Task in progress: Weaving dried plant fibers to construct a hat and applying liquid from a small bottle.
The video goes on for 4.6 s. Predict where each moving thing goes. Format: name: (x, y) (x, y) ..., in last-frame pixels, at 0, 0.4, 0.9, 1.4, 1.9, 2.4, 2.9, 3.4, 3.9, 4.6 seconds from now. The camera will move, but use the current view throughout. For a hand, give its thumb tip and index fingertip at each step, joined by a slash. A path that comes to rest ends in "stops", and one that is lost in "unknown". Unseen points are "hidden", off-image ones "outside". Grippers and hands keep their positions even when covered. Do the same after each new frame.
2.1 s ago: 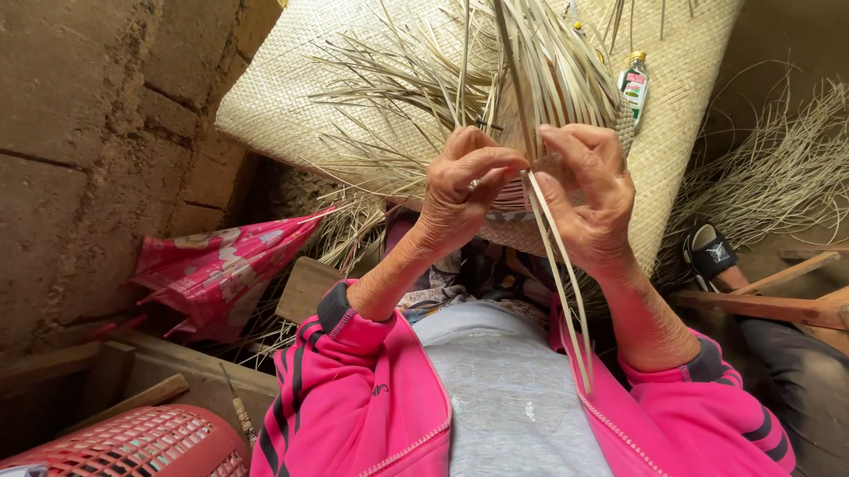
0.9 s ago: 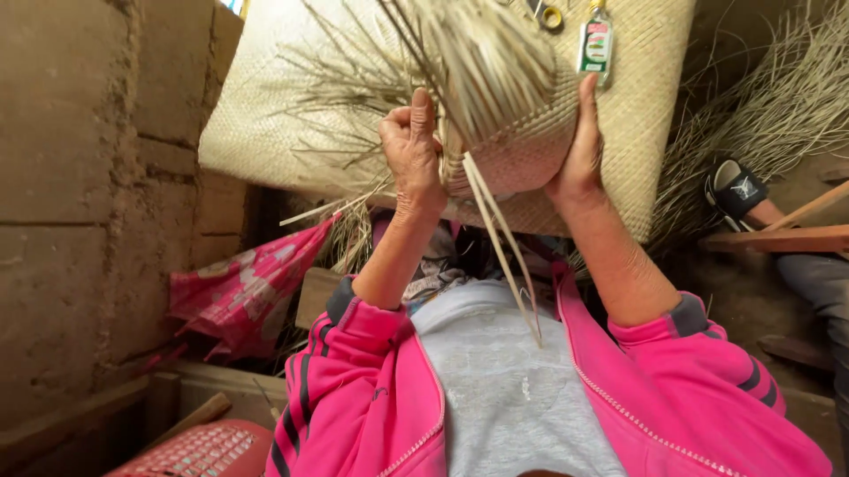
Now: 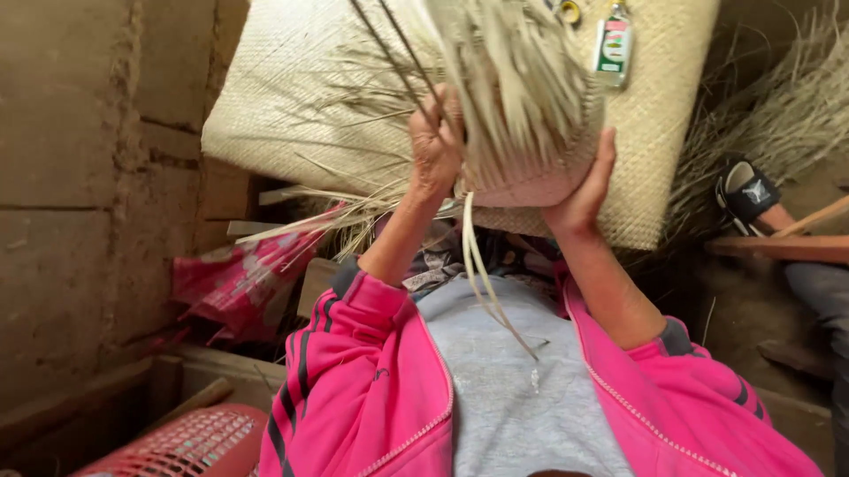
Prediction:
partly woven straw hat on a wooden form: (528, 119) (515, 127) (490, 141) (483, 146) (494, 142) (514, 139) (518, 132) (503, 137) (505, 148) (503, 146)
left hand: (449, 88)/(466, 97) (459, 85)/(473, 89) (428, 117)/(433, 112) (455, 184)/(455, 183) (462, 184)/(456, 184) (472, 183)/(458, 182) (479, 188)/(455, 188) (484, 192)/(473, 112) (470, 177)/(456, 175) (484, 189)/(468, 159)
right hand: (608, 122)/(571, 92) (551, 164)/(640, 98) (474, 213)/(490, 177) (457, 189)/(448, 180) (495, 220)/(483, 214) (484, 214)/(483, 222) (564, 233)/(569, 231) (524, 178)/(512, 134) (461, 186)/(491, 181) (481, 213)/(480, 193)

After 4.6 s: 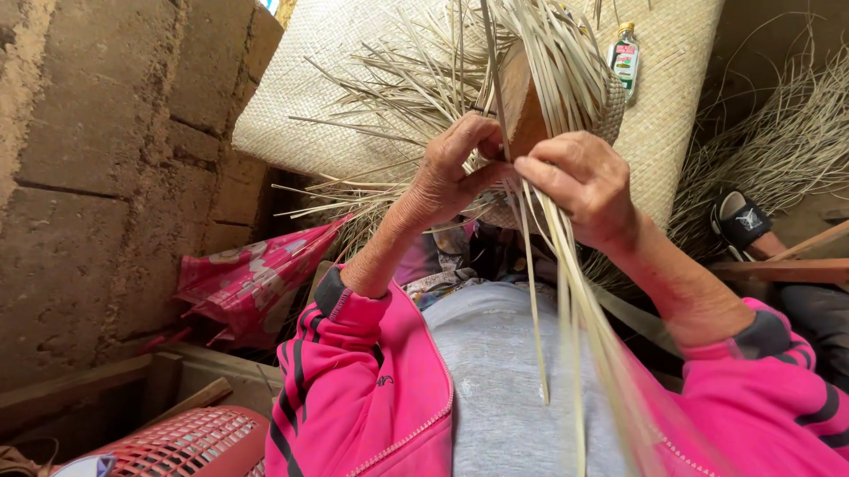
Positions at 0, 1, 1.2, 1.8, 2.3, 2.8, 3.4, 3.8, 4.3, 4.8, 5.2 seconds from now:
partly woven straw hat on a wooden form: (544, 122) (548, 116) (550, 112) (557, 115) (549, 119) (557, 117) (552, 117) (559, 115) (563, 111) (564, 116) (561, 118)
left hand: (518, 170)/(505, 141) (534, 166)/(533, 102) (536, 163)/(537, 103) (534, 160)/(537, 118) (537, 156)/(538, 113) (543, 155)/(542, 109) (547, 159)/(541, 108) (545, 154)/(526, 108) (547, 161)/(529, 46) (542, 151)/(569, 57) (547, 157)/(547, 69)
right hand: (517, 188)/(516, 171) (534, 181)/(528, 162) (534, 193)/(532, 177) (533, 151)/(535, 137) (544, 154)/(550, 150) (544, 159)/(549, 138) (540, 146)/(539, 144) (562, 187)/(554, 171) (609, 123)/(610, 116) (597, 120)/(583, 90) (603, 124)/(573, 106)

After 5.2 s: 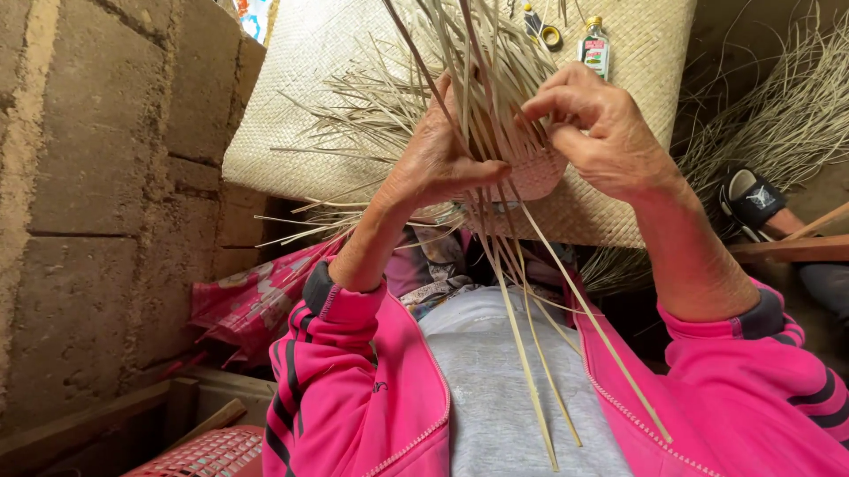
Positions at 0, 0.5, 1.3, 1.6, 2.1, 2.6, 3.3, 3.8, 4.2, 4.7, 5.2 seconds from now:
left hand: (505, 169)/(493, 83) (513, 160)/(515, 116) (517, 160)/(505, 91) (519, 159)/(517, 94) (521, 158)/(518, 103) (524, 147)/(508, 86) (536, 147)/(515, 90) (546, 150)/(519, 96) (527, 134)/(513, 89) (538, 150)/(483, 63) (539, 159)/(473, 66)
right hand: (555, 132)/(522, 118) (502, 159)/(502, 147) (508, 148)/(509, 128) (533, 156)/(535, 148) (517, 138)/(515, 127) (537, 175)/(538, 164) (539, 172)/(540, 157) (533, 127)/(540, 121) (546, 186)/(549, 181) (542, 125)/(551, 111) (533, 126)/(544, 103)

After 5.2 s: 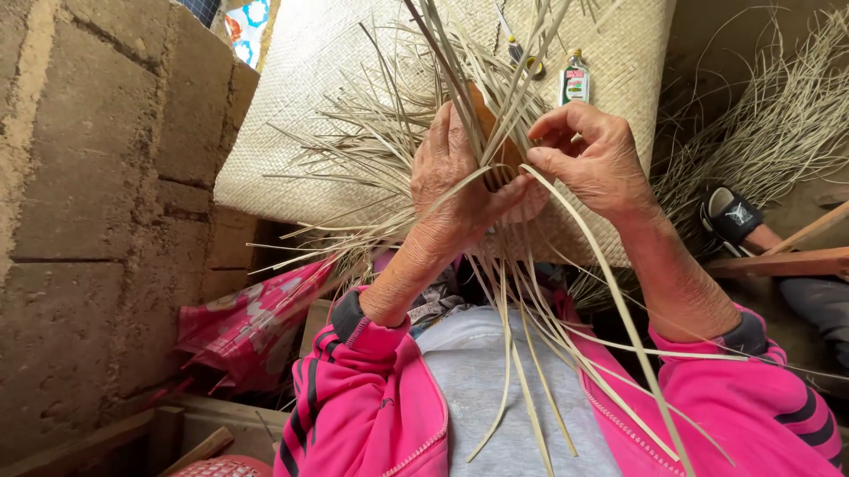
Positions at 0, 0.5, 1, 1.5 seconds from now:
right hand: (521, 155)/(531, 134) (502, 137)/(506, 122) (483, 109)/(484, 104) (565, 219)/(557, 219)

